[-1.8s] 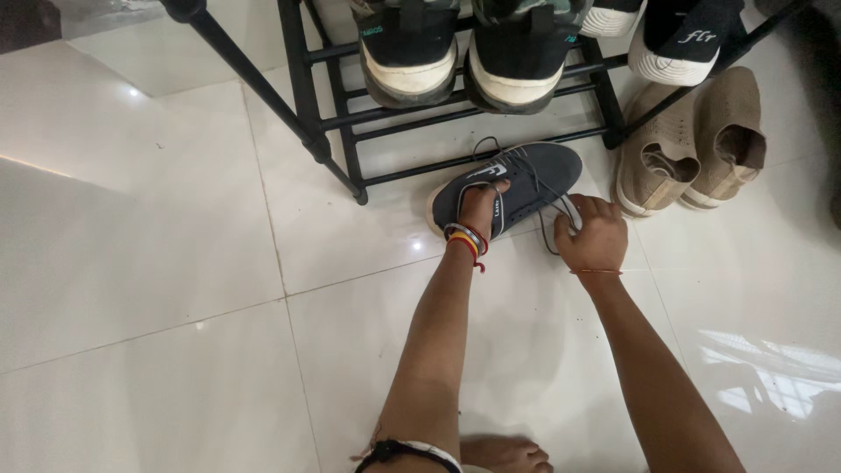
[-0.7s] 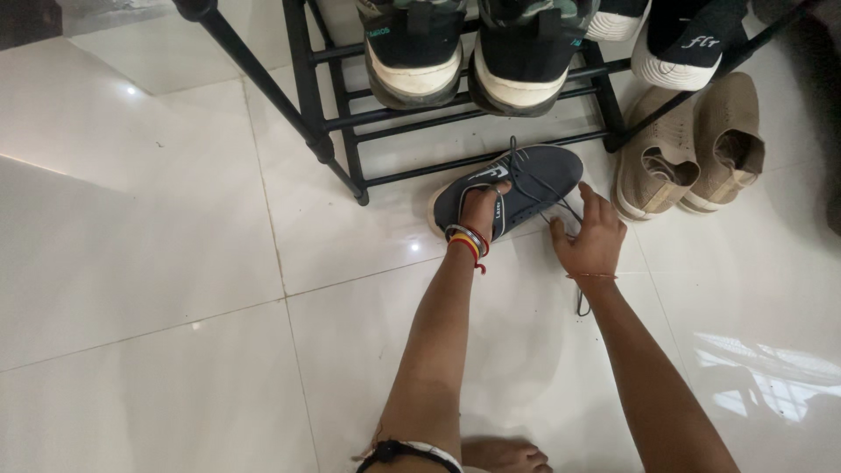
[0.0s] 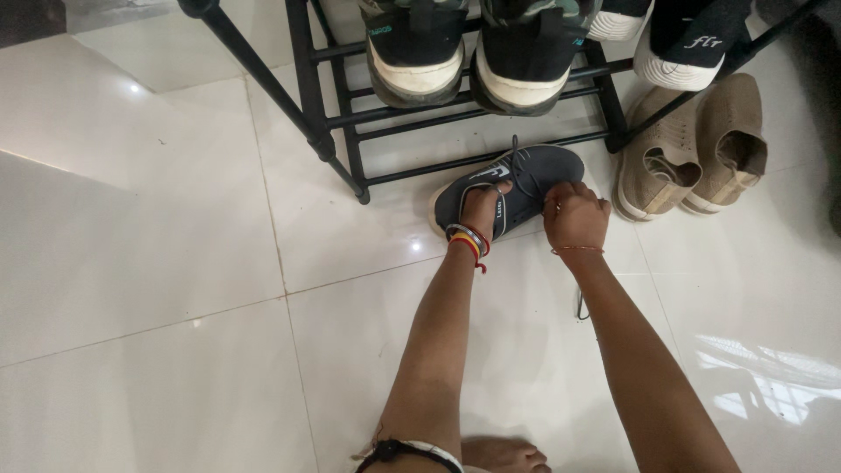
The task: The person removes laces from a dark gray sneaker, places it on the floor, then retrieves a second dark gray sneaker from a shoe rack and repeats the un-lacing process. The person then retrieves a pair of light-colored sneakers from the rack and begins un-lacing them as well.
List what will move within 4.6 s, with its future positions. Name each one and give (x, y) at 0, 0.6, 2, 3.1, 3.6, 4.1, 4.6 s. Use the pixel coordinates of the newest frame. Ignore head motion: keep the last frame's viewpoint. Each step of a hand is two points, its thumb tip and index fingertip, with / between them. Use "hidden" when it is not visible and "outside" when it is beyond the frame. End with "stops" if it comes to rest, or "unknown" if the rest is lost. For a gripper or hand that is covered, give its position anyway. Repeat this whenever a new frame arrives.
dark gray shoelace: (547, 205) (595, 224) (586, 232) (595, 236) (579, 217) (562, 216) (601, 239)
right hand: (552, 202)/(552, 199) (610, 231)/(613, 227) (590, 234)/(597, 240) (595, 237)/(603, 244) (569, 203)/(571, 194) (558, 193)/(557, 193) (610, 227)/(610, 228)

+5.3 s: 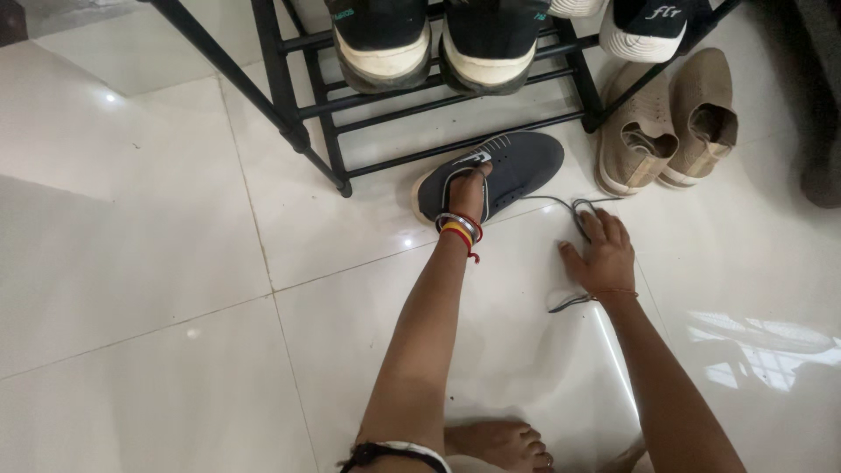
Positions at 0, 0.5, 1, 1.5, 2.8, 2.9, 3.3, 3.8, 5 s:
dark gray sneaker: (491, 177) (505, 196) (512, 190) (512, 190) (512, 190) (512, 190) (514, 197) (515, 199) (506, 203)
dark gray shoelace: (582, 223) (586, 251) (577, 266) (556, 212) (519, 220) (515, 220) (547, 216) (514, 225) (496, 228)
left hand: (488, 163)/(487, 173) (558, 181)/(482, 188) (579, 240)/(602, 211) (559, 163)/(571, 190) (518, 218)/(523, 209) (514, 221)/(523, 208) (494, 207)/(495, 174) (490, 225)/(483, 194) (467, 216)/(465, 203)
right hand: (565, 245)/(586, 213) (559, 300)/(596, 252) (577, 265)/(582, 263) (562, 165)/(567, 163) (535, 195)/(519, 178) (525, 201)/(518, 182) (545, 209)/(543, 197) (506, 221)/(498, 215) (512, 210)/(494, 215)

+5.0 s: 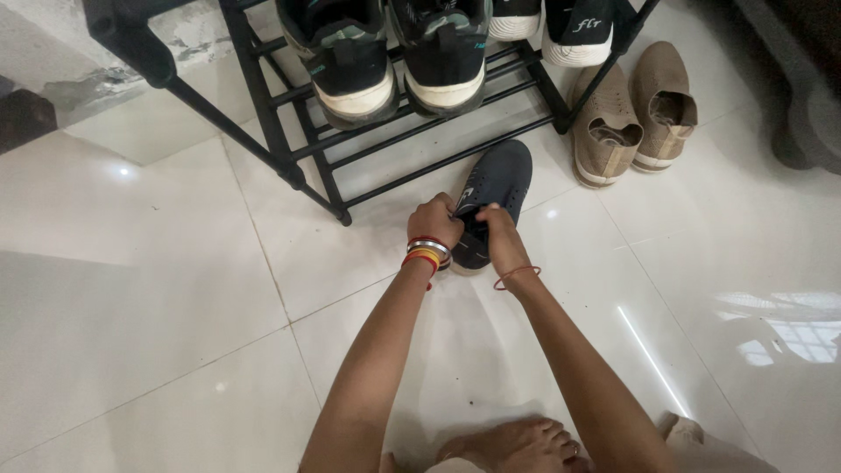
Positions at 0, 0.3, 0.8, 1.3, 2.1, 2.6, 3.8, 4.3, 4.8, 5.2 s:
dark gray sneaker: (490, 204) (489, 200) (497, 204) (531, 190) (695, 188) (741, 187) (758, 159) (745, 131) (746, 152) (746, 152)
dark gray shoelace: (478, 226) (561, 202) (756, 145) stops
left hand: (454, 221)/(451, 210) (453, 221)/(449, 207) (459, 226)/(458, 193) (484, 236)/(489, 188) (615, 233)/(629, 181) (661, 219)/(665, 179) (668, 221)/(639, 176) (647, 191)/(616, 150) (624, 242)/(624, 200) (611, 251)/(619, 217)
right hand: (491, 207)/(478, 215) (458, 239)/(468, 215) (497, 241)/(517, 216) (528, 249)/(543, 218) (669, 248)/(681, 218) (709, 238)/(716, 219) (658, 245)/(693, 207) (648, 225)/(681, 182) (643, 239)/(658, 213) (612, 248)/(632, 213)

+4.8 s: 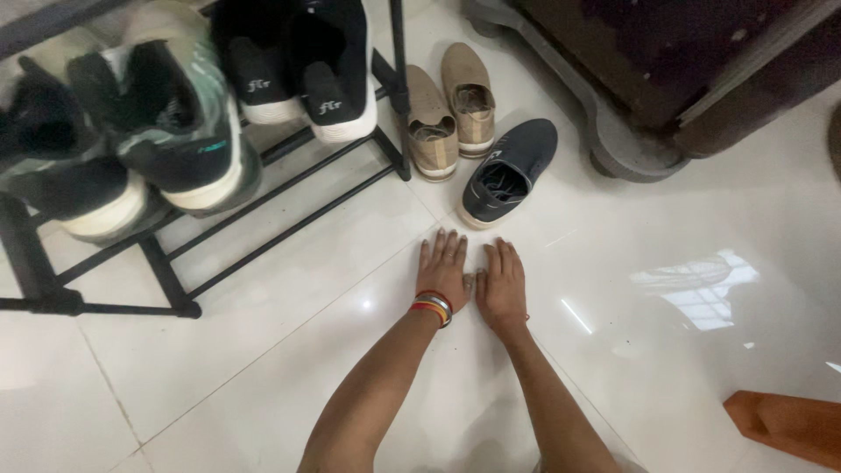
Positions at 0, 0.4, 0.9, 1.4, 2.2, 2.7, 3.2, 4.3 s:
left hand: (470, 276)/(462, 236) (454, 289)/(458, 254) (404, 244)/(416, 199) (398, 195)/(408, 123) (286, 6)/outside outside outside (269, 34)/outside
right hand: (482, 272)/(490, 245) (452, 287)/(462, 251) (409, 242)/(414, 190) (414, 188)/(414, 117) (292, 6)/outside outside outside (278, 64)/(289, 3)

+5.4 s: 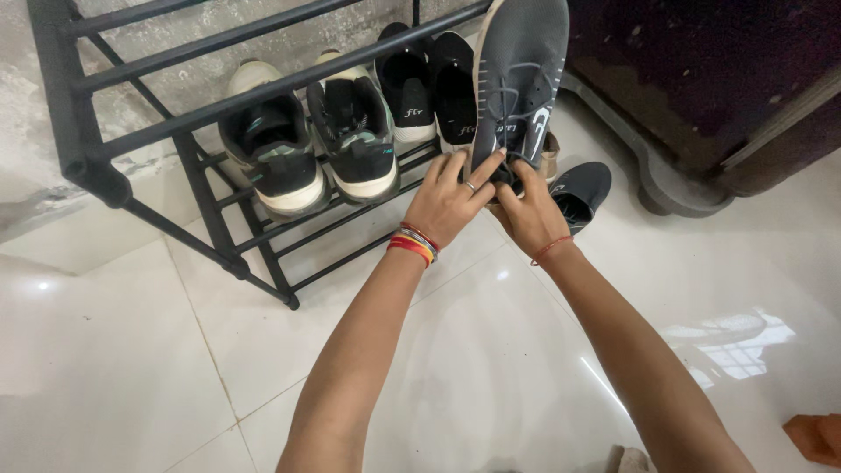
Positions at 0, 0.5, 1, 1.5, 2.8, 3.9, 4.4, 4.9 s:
dark gray sneaker: (518, 95) (509, 140) (507, 187) (494, 218) (454, 241) stops
dark gray shoelace: (510, 105) (510, 105) (510, 105) (510, 105) (510, 105) (484, 228) (470, 244) (480, 239)
left hand: (480, 190)/(482, 185) (472, 226)/(479, 220) (469, 262)/(473, 256) (461, 285)/(467, 280) (439, 296)/(443, 289) (432, 305)/(442, 279) (437, 291)/(445, 284) (432, 291)/(437, 281)
right hand: (488, 208)/(498, 186) (481, 239)/(490, 225) (475, 276)/(483, 259) (466, 301)/(474, 282) (451, 315)/(453, 294) (512, 233)/(532, 214) (459, 282)/(457, 260) (482, 241)/(491, 220)

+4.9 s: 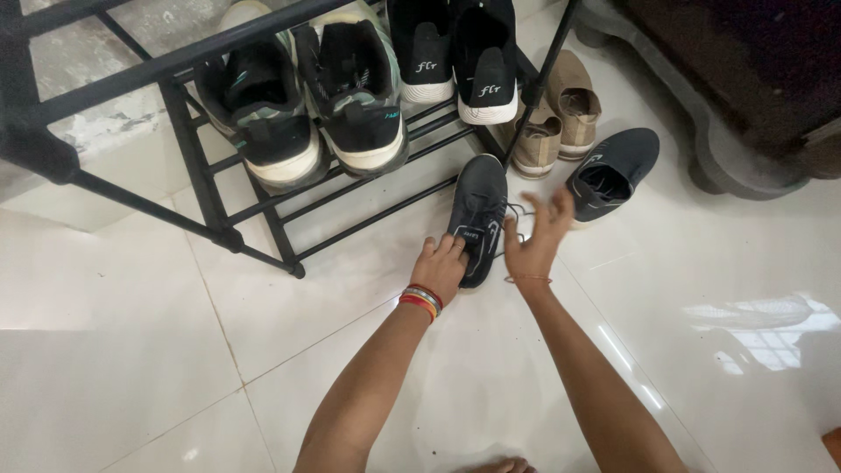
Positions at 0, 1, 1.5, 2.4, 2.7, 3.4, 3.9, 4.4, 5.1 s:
dark gray sneaker: (477, 218) (489, 225) (489, 231) (473, 230) (466, 235) (464, 236) stops
dark gray shoelace: (511, 218) (529, 231) (527, 232) (520, 234) (511, 236) (525, 229) (512, 228) (519, 239) (514, 244)
left hand: (452, 270)/(458, 258) (477, 253)/(477, 240) (465, 245)/(460, 239) (475, 220)/(480, 238) (453, 227)/(464, 238) (467, 236)/(467, 239) (465, 240)/(464, 235) (464, 241)/(463, 234) (465, 248)/(464, 242)
right hand: (512, 220)/(525, 197) (479, 247)/(482, 233) (479, 254)/(476, 251) (482, 245)/(484, 241) (477, 247)/(479, 238) (565, 209)/(564, 206) (472, 243)/(468, 238) (538, 245)/(551, 254) (462, 229)/(464, 224)

